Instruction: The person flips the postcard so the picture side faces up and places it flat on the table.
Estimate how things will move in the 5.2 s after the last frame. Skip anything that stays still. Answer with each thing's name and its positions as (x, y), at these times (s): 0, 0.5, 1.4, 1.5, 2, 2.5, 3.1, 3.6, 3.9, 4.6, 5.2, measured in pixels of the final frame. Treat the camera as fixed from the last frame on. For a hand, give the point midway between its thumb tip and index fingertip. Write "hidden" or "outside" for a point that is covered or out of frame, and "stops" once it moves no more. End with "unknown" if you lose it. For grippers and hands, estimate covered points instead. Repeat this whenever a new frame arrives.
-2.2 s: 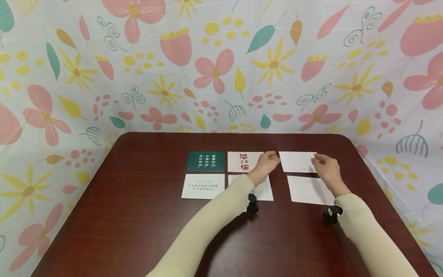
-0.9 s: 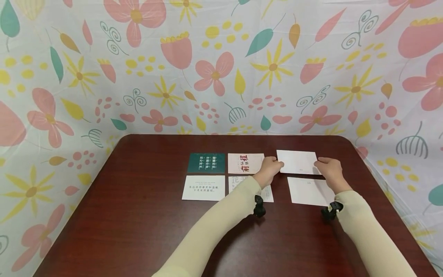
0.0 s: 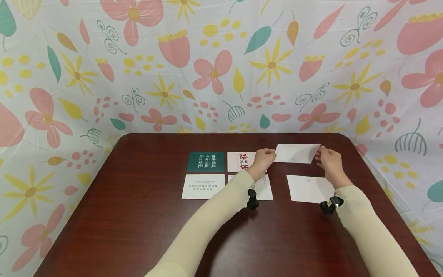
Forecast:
dark green postcard with white back: (296, 153) (295, 155) (290, 157) (290, 157) stops
left hand: (283, 152) (281, 152) (278, 156) (278, 156) (275, 163) (280, 162) (283, 161) (294, 176) (294, 182) (294, 184) (293, 178)
right hand: (328, 148) (326, 150) (317, 155) (316, 157) (313, 160) (313, 161) (323, 160) (336, 171) (340, 181) (335, 182) (333, 177)

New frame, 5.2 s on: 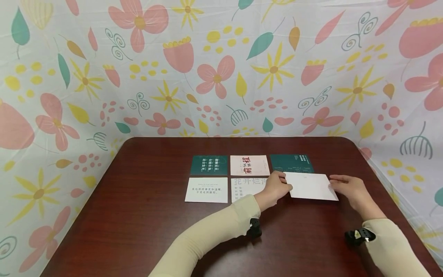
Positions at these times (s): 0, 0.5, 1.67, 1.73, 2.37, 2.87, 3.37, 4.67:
pale pink postcard with small red text and white back: (310, 186) (305, 180) (306, 171) (306, 171) (303, 177) (303, 181) (302, 188) hidden
left hand: (296, 181) (291, 177) (289, 171) (289, 171) (288, 174) (286, 177) (286, 185) unknown
right hand: (337, 181) (333, 177) (336, 172) (335, 172) (332, 171) (330, 176) (329, 184) unknown

